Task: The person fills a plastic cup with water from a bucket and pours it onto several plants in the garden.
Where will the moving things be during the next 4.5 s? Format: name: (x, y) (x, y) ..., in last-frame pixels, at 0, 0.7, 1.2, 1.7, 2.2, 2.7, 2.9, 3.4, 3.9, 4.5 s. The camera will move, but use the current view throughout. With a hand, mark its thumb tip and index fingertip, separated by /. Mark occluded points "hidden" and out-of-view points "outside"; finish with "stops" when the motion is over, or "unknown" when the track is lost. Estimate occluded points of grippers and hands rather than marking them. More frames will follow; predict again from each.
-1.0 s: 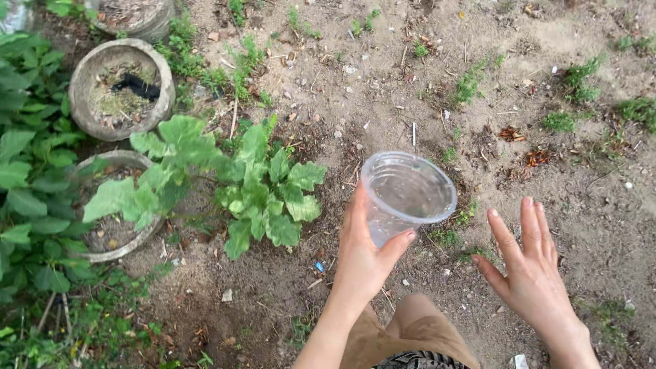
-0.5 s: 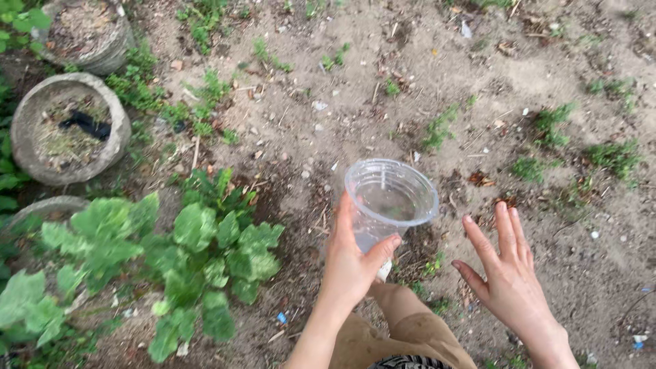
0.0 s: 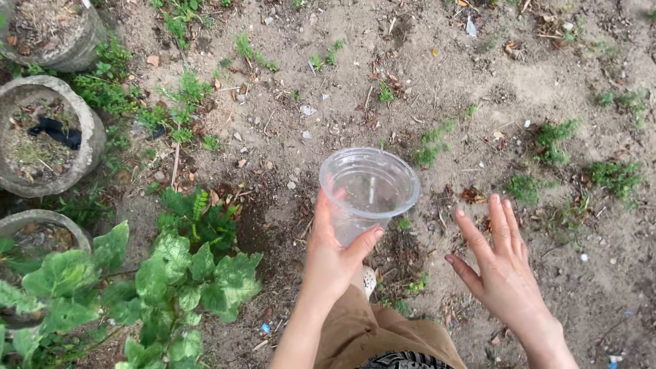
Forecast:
clear plastic cup: (366, 195) outside outside outside outside outside outside outside outside outside
left hand: (381, 233)/(329, 181) (362, 0)/outside outside outside outside outside outside outside outside outside
right hand: (451, 259)/(458, 213) (430, 66)/(436, 14) outside outside outside outside outside outside outside outside

